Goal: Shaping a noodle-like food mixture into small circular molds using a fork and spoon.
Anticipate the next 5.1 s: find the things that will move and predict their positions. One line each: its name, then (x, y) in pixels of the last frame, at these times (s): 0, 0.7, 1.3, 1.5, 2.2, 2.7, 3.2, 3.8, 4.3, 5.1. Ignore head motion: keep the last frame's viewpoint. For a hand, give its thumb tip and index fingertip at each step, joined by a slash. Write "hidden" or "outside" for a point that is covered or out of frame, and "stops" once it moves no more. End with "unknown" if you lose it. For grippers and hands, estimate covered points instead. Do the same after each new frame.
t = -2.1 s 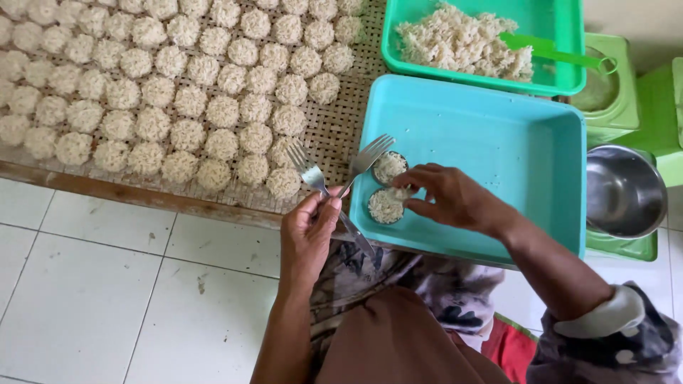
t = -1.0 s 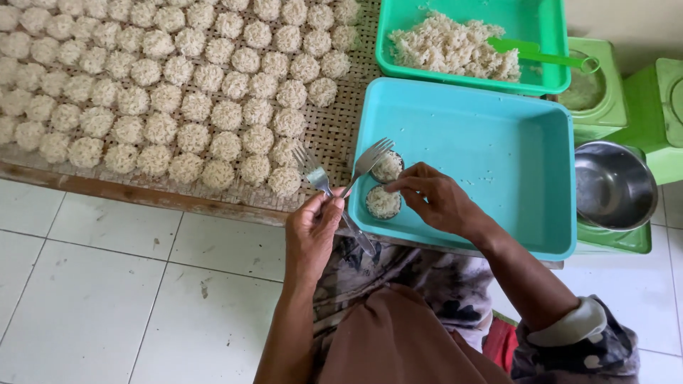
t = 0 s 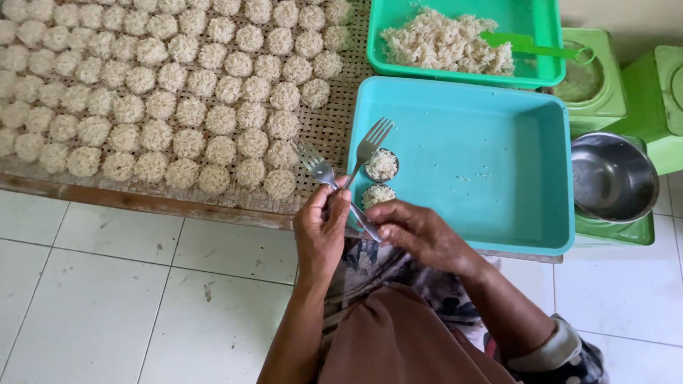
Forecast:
metal fork: (338, 192) (461, 153) (448, 165) (430, 162) (430, 157) (433, 166) (426, 167) (425, 173) (419, 162) (433, 159)
metal fork: (352, 175) (349, 186) (357, 177) (355, 173) (354, 178) (353, 189) (357, 194) (353, 188) (354, 184) (357, 178)
left hand: (345, 195)/(346, 179) (338, 200)/(338, 187) (351, 187)/(350, 178) (353, 184)/(351, 175) (349, 188)/(348, 180) (349, 201)/(349, 194) (352, 205)/(351, 198) (347, 202)/(348, 193) (350, 195)/(349, 188) (354, 183)/(354, 177)
right hand: (380, 230)/(369, 216) (502, 171)/(498, 168) (468, 167)/(466, 170) (455, 167)/(448, 168) (452, 160)/(444, 161) (462, 167)/(453, 171) (451, 169)/(442, 171) (451, 176)/(442, 177) (439, 164)/(431, 165) (454, 164)/(444, 166)

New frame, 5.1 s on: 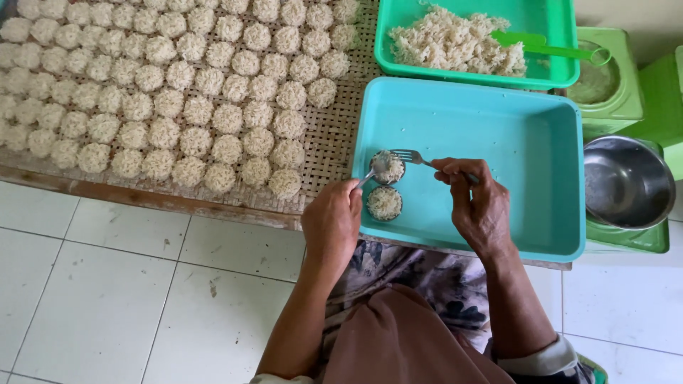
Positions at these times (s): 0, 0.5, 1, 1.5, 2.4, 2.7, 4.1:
metal fork: (435, 166) (425, 158) (412, 154) (424, 160) (435, 170) (439, 171) (414, 166)
metal fork: (360, 183) (343, 179) (341, 180) (349, 186) (358, 196) (354, 195) (351, 194)
left hand: (356, 188)/(356, 182) (338, 191)/(337, 181) (335, 193)/(334, 185) (344, 196)/(344, 189) (354, 205)/(355, 196) (349, 208)/(350, 199) (347, 206)/(347, 197)
right hand: (457, 172)/(447, 173) (443, 155)/(437, 156) (429, 148)/(417, 151) (447, 158)/(436, 159) (463, 166)/(451, 170) (470, 170)/(459, 175) (438, 168)/(424, 169)

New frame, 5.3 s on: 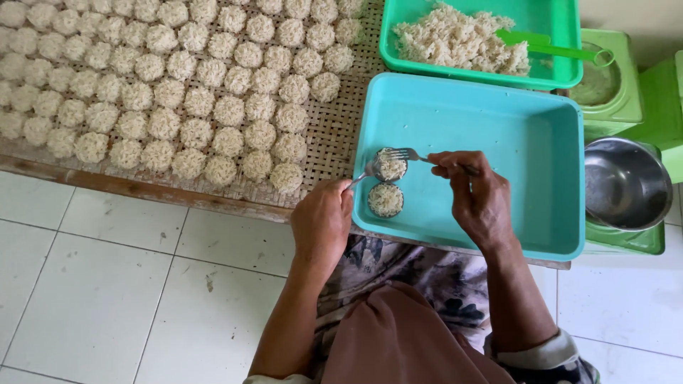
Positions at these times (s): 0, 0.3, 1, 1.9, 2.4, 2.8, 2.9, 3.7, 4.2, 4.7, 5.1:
metal fork: (430, 161) (532, 66) (505, 48) (431, 157) (433, 163) (434, 160) (430, 156) (425, 152) (410, 155) (408, 186) (434, 172)
metal fork: (353, 182) (358, 181) (356, 185) (358, 184) (359, 184) (351, 185) (352, 186) (342, 182) (338, 189) (344, 198) (351, 197)
left hand: (348, 194)/(349, 185) (349, 196)/(348, 186) (350, 196)/(349, 189) (350, 195)/(351, 187) (352, 195)/(351, 187) (345, 197)/(344, 188) (346, 198)/(345, 189) (335, 193)/(336, 185) (331, 203)/(331, 194) (337, 211)/(337, 201) (347, 209)/(347, 199)
right hand: (454, 163)/(443, 165) (567, 57)/(562, 64) (546, 41)/(545, 39) (454, 146)/(442, 152) (461, 160)/(448, 165) (462, 152)/(452, 159) (459, 148)/(446, 155) (446, 146)/(433, 150) (424, 143)/(416, 148) (421, 190)/(410, 189) (458, 171)/(447, 174)

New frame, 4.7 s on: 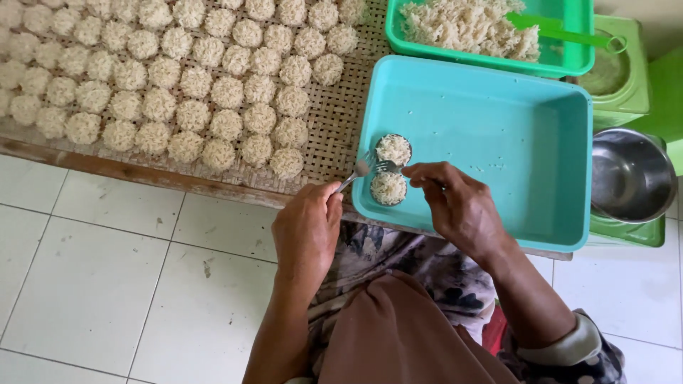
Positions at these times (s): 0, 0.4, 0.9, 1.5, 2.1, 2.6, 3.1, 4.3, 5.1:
metal fork: (413, 173) (441, 159) (442, 156) (435, 143) (436, 156) (422, 151) (417, 147) (441, 167) (456, 173)
metal fork: (345, 185) (352, 184) (357, 181) (361, 178) (359, 179) (347, 180) (353, 176) (360, 187) (348, 192)
left hand: (338, 198)/(338, 188) (347, 195)/(347, 185) (351, 193)/(349, 184) (355, 188)/(355, 181) (353, 190)/(352, 182) (340, 192)/(341, 183) (349, 186)/(348, 178) (354, 198)/(352, 189) (338, 204)/(337, 194)
right hand: (426, 178)/(415, 176) (467, 158)/(455, 161) (471, 153)/(460, 157) (462, 136)/(450, 141) (466, 151)/(454, 156) (445, 148)/(434, 152) (436, 142)/(429, 146) (473, 171)/(459, 175) (490, 172)/(491, 170)

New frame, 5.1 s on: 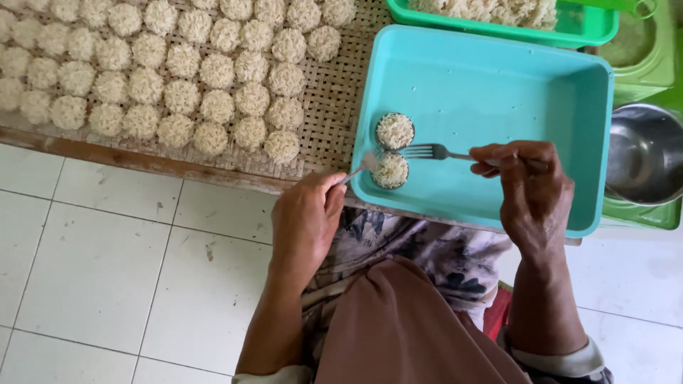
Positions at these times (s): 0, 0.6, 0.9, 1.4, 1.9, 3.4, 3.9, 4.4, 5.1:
metal fork: (465, 157) (453, 166) (450, 168) (432, 163) (447, 168) (438, 172) (434, 169) (432, 175) (446, 184)
metal fork: (350, 176) (352, 188) (348, 190) (350, 189) (351, 189) (350, 192) (350, 192) (346, 193) (345, 199)
left hand: (340, 189)/(339, 178) (344, 200)/(346, 190) (339, 200)/(341, 192) (341, 202)/(344, 192) (343, 200)/(345, 191) (341, 202)/(344, 193) (342, 202)/(344, 193) (338, 204)/(340, 194) (334, 211)/(336, 202)
right hand: (503, 156)/(504, 153) (492, 159)/(479, 170) (484, 156)/(466, 168) (464, 158)/(454, 168) (482, 162)/(470, 172) (470, 172)/(460, 178) (463, 174)/(449, 178) (465, 177)/(450, 182) (481, 182)/(469, 188)

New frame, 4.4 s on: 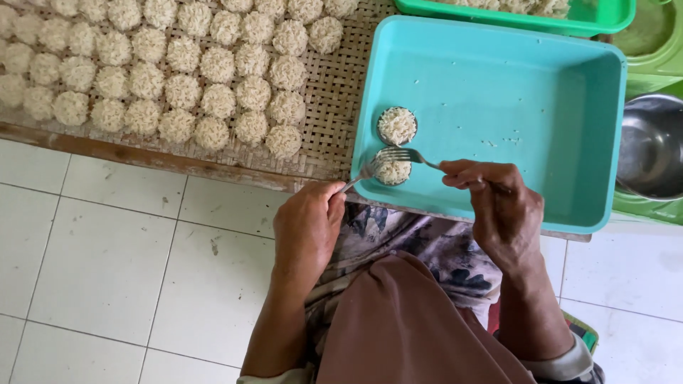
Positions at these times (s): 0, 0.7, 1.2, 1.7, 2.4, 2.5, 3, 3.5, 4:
metal fork: (438, 167) (453, 176) (447, 178) (445, 172) (423, 169) (430, 171) (453, 172) (457, 177) (438, 182)
right hand: (472, 170)/(456, 175) (490, 174)/(478, 180) (480, 178)/(468, 182) (482, 171)/(470, 178) (452, 168)/(439, 172) (460, 171)/(449, 175) (484, 180)/(485, 174) (488, 186)/(492, 179) (472, 183)/(457, 188)

